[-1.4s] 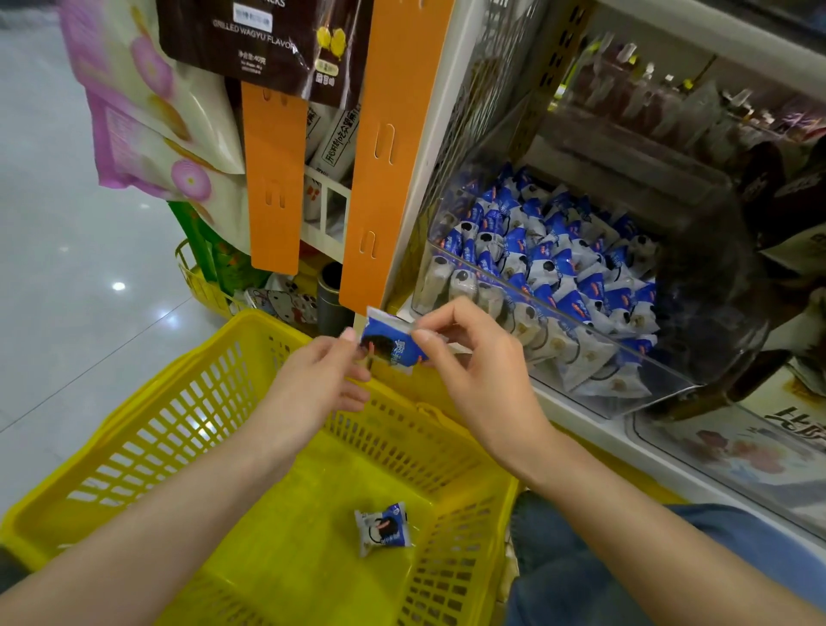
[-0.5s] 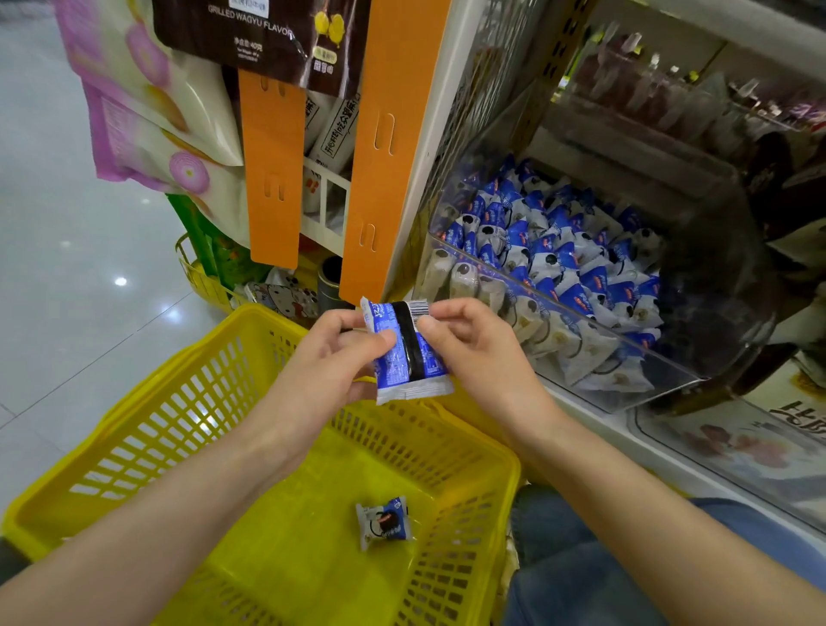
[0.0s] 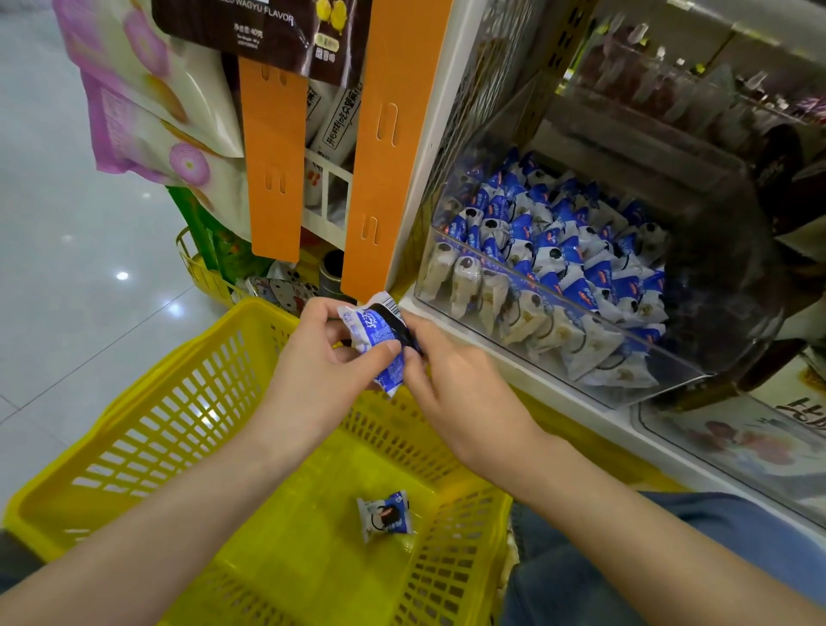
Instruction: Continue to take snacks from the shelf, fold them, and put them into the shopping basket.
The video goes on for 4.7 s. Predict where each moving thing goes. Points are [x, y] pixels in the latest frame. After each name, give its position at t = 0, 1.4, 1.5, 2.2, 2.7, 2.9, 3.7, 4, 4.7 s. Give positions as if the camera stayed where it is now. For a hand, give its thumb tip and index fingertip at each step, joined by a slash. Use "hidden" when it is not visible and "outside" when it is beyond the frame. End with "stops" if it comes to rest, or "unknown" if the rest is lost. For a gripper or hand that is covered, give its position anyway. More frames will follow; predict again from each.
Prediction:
blue and white cookie packet: [379, 339] [383, 341] [385, 343] [382, 303] [435, 309] [417, 310] [493, 253] [565, 188] [554, 162]
left hand: [398, 340]/[371, 312] [393, 315]/[378, 306] [394, 312]/[378, 307] [378, 283]/[379, 272] [384, 270]/[425, 288] [377, 238]/[403, 268] [489, 256]/[485, 219] [498, 218]/[503, 172] [501, 265]/[495, 276]
right hand: [394, 345]/[386, 295] [396, 310]/[393, 307] [399, 309]/[393, 308] [384, 318]/[385, 300] [470, 258]/[446, 307] [437, 293]/[424, 287] [503, 263]/[521, 198] [565, 201]/[563, 200] [551, 160]/[562, 156]

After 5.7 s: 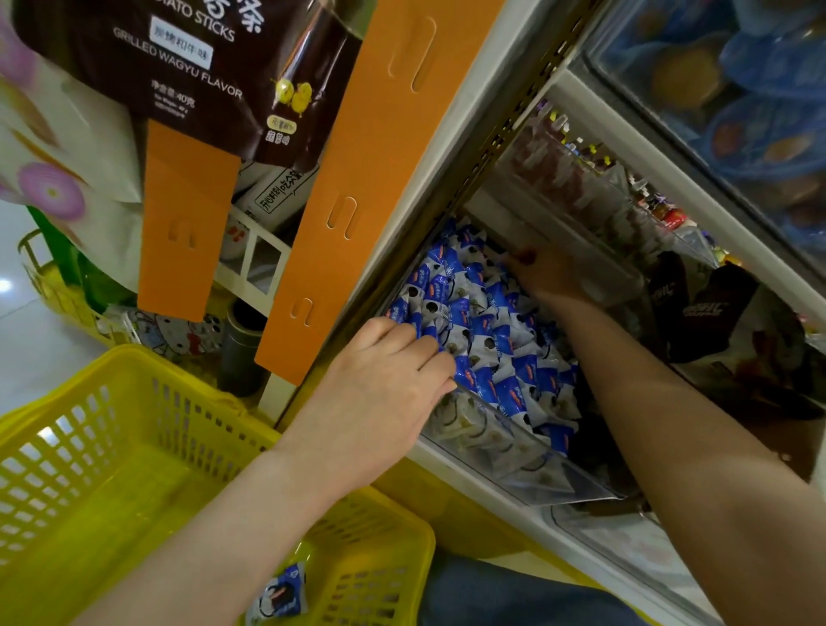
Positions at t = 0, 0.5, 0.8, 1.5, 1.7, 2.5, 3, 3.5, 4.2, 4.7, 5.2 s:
blue and white cookie packet: hidden [523, 249] [477, 306] [319, 498] [313, 502] [311, 443] [305, 519] [326, 432] [320, 438] [320, 469] [312, 464]
left hand: [453, 374]/[443, 380] [453, 387]/[447, 390] [438, 366]/[444, 351] [334, 438]/[341, 440] [318, 419]/[333, 441] [303, 427]/[302, 425] [301, 443]/[309, 470] [274, 419]/[280, 451] [292, 413]/[317, 420] [336, 465]/[340, 405] [290, 422]/[316, 430]
right hand: [504, 254]/[504, 262] [546, 222]/[544, 222] [518, 275]/[527, 275] [334, 432]/[334, 449] [324, 441]/[330, 447] [321, 481]/[349, 401] [326, 448]/[325, 469] [366, 431]/[362, 422] [358, 415]/[353, 391] [330, 445]/[316, 432] [322, 447]/[314, 420]

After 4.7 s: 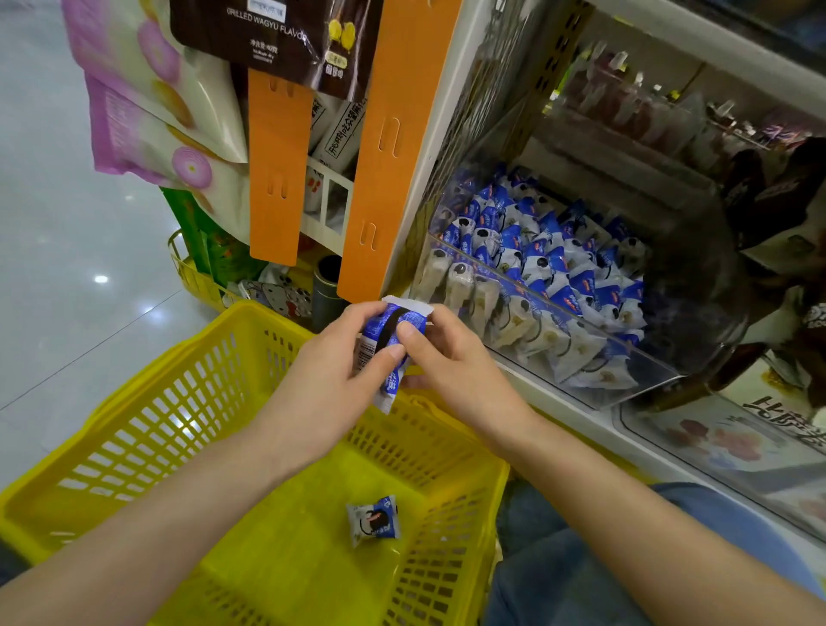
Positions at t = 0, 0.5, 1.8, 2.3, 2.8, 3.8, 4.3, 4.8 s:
blue and white cookie packet: [390, 346] [383, 338] [470, 269] [580, 170] [560, 191] hidden hidden hidden
left hand: [402, 340]/[401, 296] [364, 308]/[384, 311] [455, 219]/[460, 223] [500, 257]/[498, 271] [497, 278]/[499, 284] [501, 273]/[506, 281] [513, 289]/[525, 301] [495, 285]/[510, 238]
right hand: [396, 324]/[385, 322] [389, 323]/[381, 302] [465, 294]/[455, 269] [572, 165]/[580, 180] [560, 195]/[580, 175] [553, 194]/[553, 204] [577, 220]/[581, 217] [585, 220]/[590, 222]

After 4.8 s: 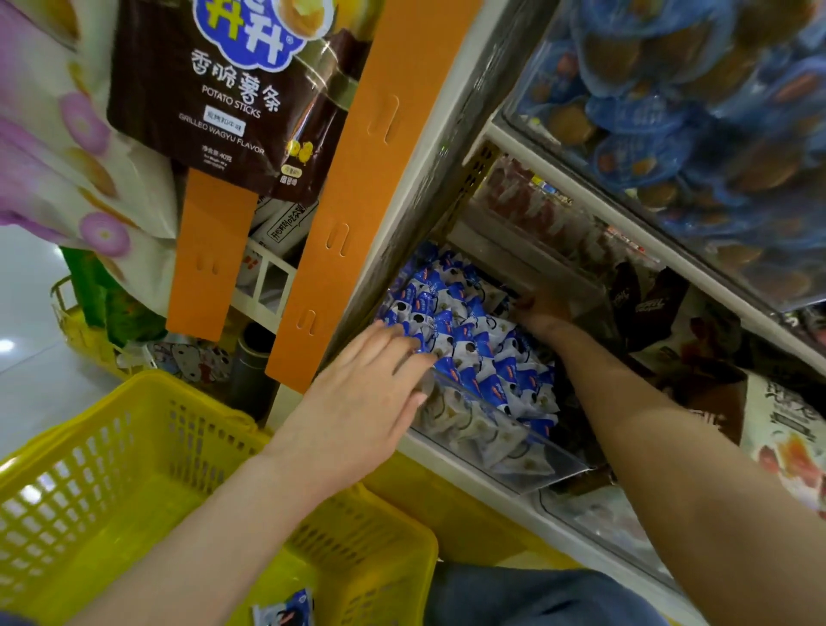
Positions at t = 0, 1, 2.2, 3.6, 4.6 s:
blue and white cookie packet: hidden [406, 360] [320, 470] [326, 481] [329, 429]
left hand: [435, 387]/[448, 339] [416, 386]/[422, 351] [325, 403]/[346, 419] [325, 409]/[323, 449] [313, 416]/[318, 389]
right hand: [507, 305]/[510, 306] [443, 367]/[445, 368] [336, 417]/[332, 417] [334, 421]/[339, 420] [342, 420]/[331, 404]

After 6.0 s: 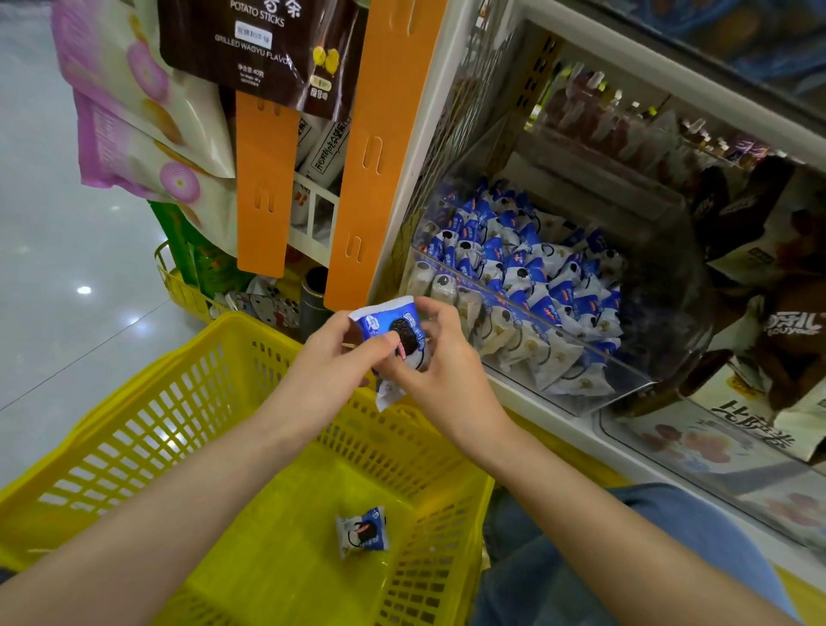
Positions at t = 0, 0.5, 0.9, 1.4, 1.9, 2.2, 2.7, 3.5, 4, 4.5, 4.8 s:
blue and white cookie packet: [395, 343] [470, 288] [588, 177] [555, 193] [551, 204] [545, 205] hidden hidden hidden hidden hidden
blue and white cookie packet: hidden hidden hidden hidden hidden hidden hidden hidden [546, 184] [410, 346] [384, 375]
left hand: [390, 330]/[394, 321] [438, 273]/[441, 238] [490, 272]/[489, 258] [481, 286]/[479, 292] [480, 299]/[481, 294] [478, 299]/[482, 294] [479, 295]/[485, 293] [485, 316]/[488, 297] [474, 255]/[497, 242] [412, 290]/[419, 306] [383, 324]/[384, 344]
right hand: [368, 352]/[405, 295] [468, 298]/[466, 280] [582, 171]/[586, 177] [551, 193]/[558, 178] [549, 210]/[560, 200] [539, 209]/[553, 204] [554, 204]/[552, 210] [578, 233]/[579, 242] [576, 150]/[570, 152] [429, 300]/[419, 310] [394, 324]/[394, 337]

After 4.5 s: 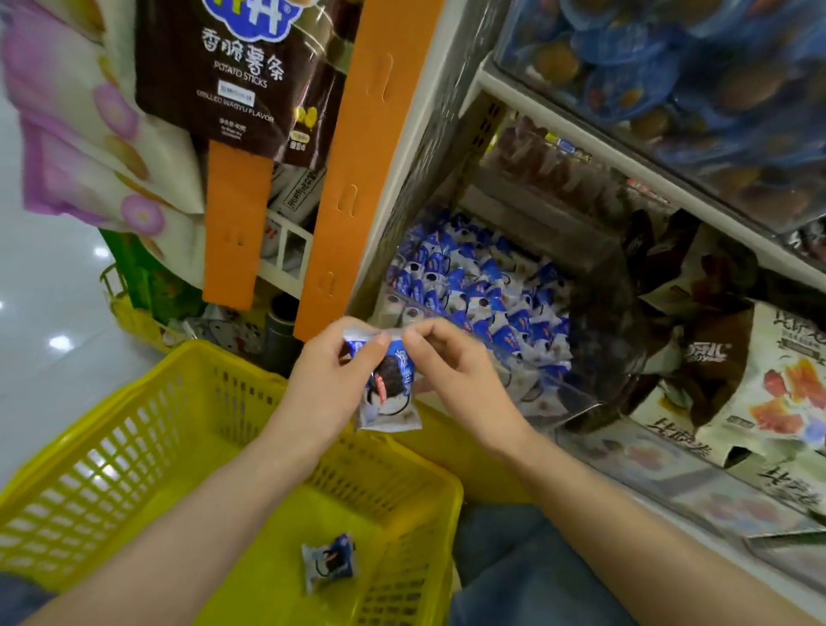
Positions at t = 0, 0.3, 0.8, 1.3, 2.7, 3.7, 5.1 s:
blue and white cookie packet: [386, 381] [360, 408] [361, 369] [358, 445] [360, 386] [366, 396] [423, 249]
left hand: [387, 327]/[394, 343] [358, 358]/[361, 379] [332, 379]/[338, 371] [352, 383]/[347, 411] [379, 396]/[366, 349] [346, 358]/[373, 368] [431, 253]/[437, 239]
right hand: [403, 337]/[394, 346] [369, 359]/[369, 371] [390, 379]/[393, 369] [351, 397]/[346, 397] [364, 392]/[366, 386] [356, 396]/[389, 336] [536, 251]/[544, 257]

